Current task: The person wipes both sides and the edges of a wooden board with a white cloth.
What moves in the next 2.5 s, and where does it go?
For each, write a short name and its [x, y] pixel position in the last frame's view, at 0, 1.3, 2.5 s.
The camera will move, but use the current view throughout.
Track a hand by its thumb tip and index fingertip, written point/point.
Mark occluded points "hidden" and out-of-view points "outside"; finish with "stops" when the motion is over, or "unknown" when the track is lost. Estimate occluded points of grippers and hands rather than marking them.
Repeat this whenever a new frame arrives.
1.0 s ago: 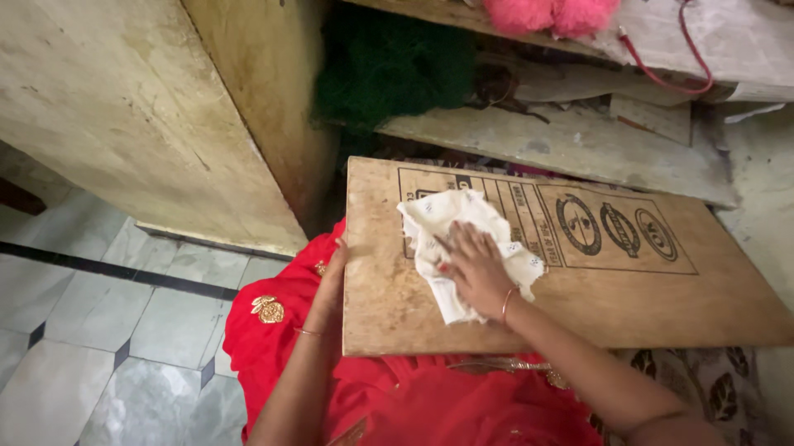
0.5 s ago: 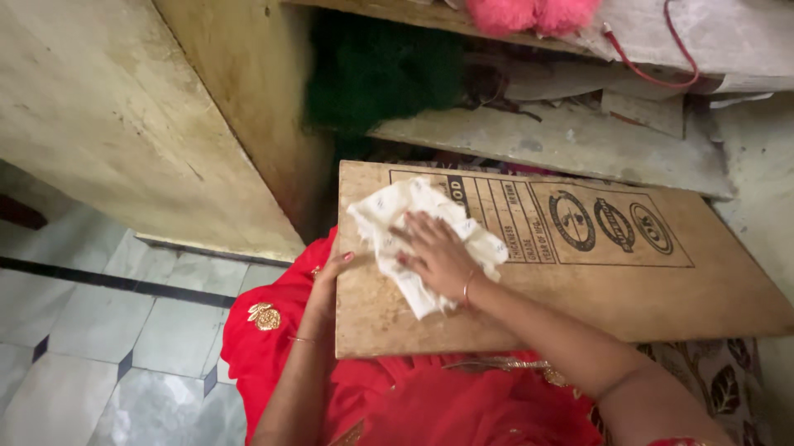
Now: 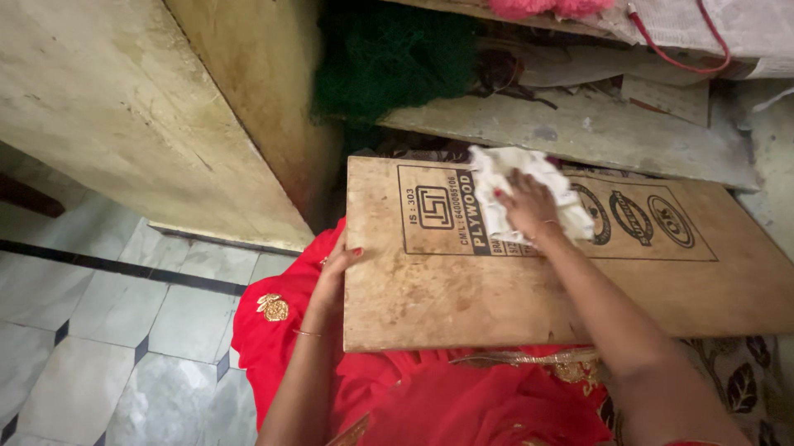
white cloth: [527, 196] [635, 219] [746, 263]
left hand: [358, 252]/[368, 219] [351, 230]/[341, 205] [369, 233]/[362, 216]
right hand: [498, 194]/[502, 175] [604, 204]/[623, 197] [735, 244]/[765, 250]

